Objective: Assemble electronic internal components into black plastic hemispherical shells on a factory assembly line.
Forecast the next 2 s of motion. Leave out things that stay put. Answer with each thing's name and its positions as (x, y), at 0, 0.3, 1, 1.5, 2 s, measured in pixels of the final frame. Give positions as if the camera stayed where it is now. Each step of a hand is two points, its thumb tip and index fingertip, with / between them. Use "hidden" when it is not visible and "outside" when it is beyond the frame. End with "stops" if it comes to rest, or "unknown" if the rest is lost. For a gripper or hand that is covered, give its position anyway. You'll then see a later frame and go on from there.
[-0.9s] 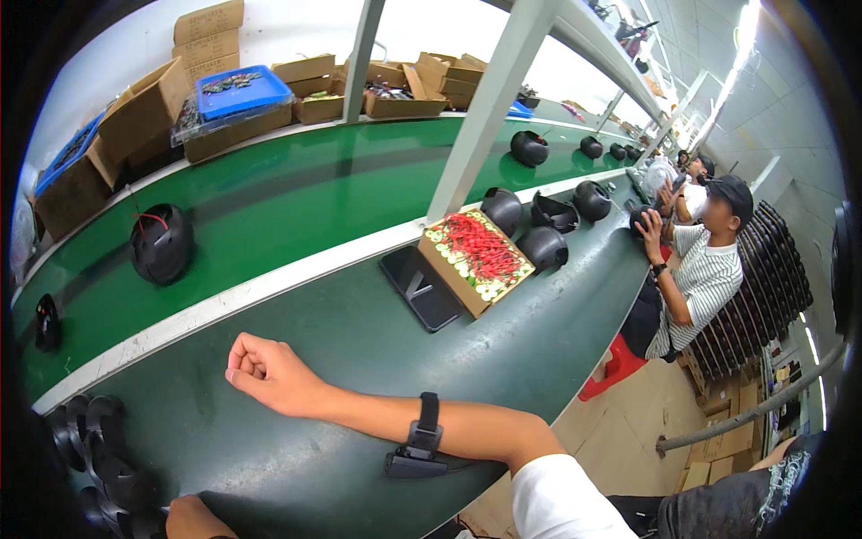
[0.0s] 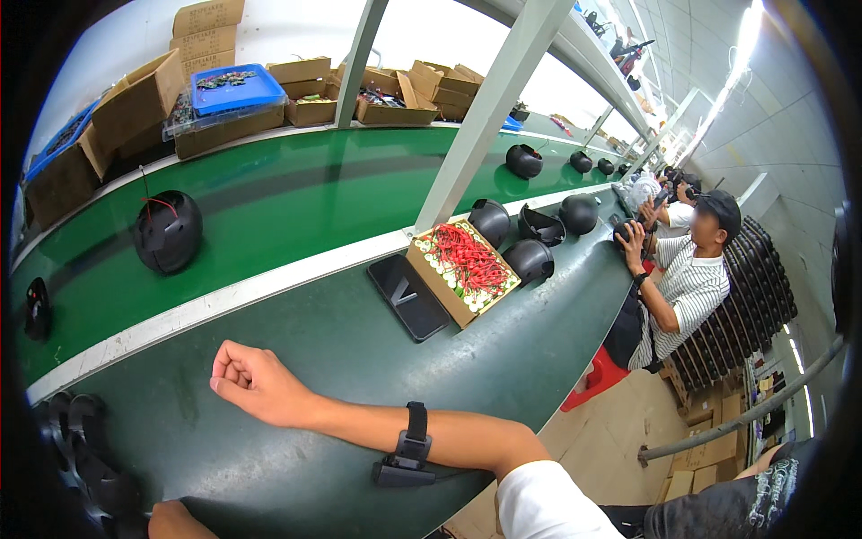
left hand: (54, 382)/(48, 378) (55, 389)/(48, 385) (62, 403)/(52, 399) (75, 420)/(61, 416) unknown

